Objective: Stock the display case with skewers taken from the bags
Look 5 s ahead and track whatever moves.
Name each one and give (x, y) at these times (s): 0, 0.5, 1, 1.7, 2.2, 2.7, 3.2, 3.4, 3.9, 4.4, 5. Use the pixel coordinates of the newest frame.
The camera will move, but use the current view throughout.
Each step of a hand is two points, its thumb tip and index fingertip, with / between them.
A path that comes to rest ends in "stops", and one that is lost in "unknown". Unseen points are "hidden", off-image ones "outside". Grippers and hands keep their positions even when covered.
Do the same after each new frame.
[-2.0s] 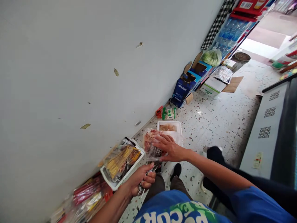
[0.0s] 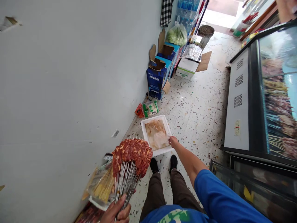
right hand: (169, 135)/(168, 136) (213, 170)/(218, 174) outside outside unknown

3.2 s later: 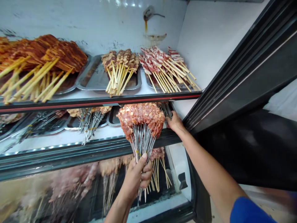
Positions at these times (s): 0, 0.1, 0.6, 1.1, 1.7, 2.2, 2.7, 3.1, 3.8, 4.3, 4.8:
large bunch of red meat on metal skewers: (142, 129) (146, 123) (157, 111) (158, 111) (156, 113) (155, 114) (157, 112) (158, 112) (156, 112) (157, 109) (153, 109)
left hand: (147, 155)/(144, 168) (152, 142)/(149, 154) (164, 112)/(161, 119) (161, 107)/(163, 114) (159, 120)/(158, 118) (158, 121)/(157, 118) (159, 128)/(157, 122) (161, 131)/(157, 123) (157, 132)/(158, 135) (159, 118)/(151, 110) (155, 115)/(151, 111)
right hand: (167, 118)/(170, 114) (164, 122)/(164, 123) (159, 107)/(160, 113) unknown

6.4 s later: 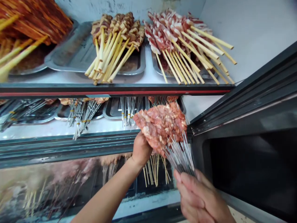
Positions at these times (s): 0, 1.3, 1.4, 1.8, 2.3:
large bunch of red meat on metal skewers: (158, 101) (155, 109) (155, 110) (160, 107) (161, 109)
small bunch of red meat on metal skewers: (168, 136) hidden hidden (168, 102) (168, 106)
left hand: (157, 134)/(159, 135) (156, 121)/(152, 127) (157, 121)/(152, 126) (166, 123)/(164, 126) (166, 129)/(164, 133)

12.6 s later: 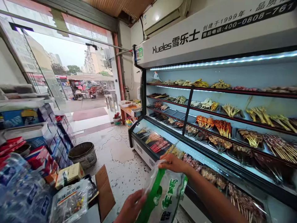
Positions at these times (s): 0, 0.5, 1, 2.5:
green and white bag of skewers: (162, 195) (160, 126) (155, 118) (150, 113)
left hand: (147, 195)/(147, 200) (157, 125)/(156, 130) (155, 112)/(155, 116) (155, 107)/(156, 108)
right hand: (159, 167)/(170, 168) (166, 119)/(166, 122) (162, 111)/(162, 113) (153, 108)/(152, 109)

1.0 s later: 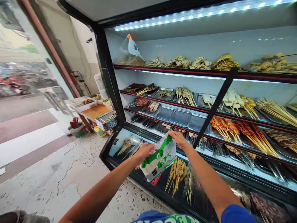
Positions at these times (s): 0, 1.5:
green and white bag of skewers: (159, 158) (141, 143)
left hand: (156, 143)/(157, 152) (148, 122)/(150, 123)
right hand: (170, 133)/(168, 136) (146, 131)/(144, 133)

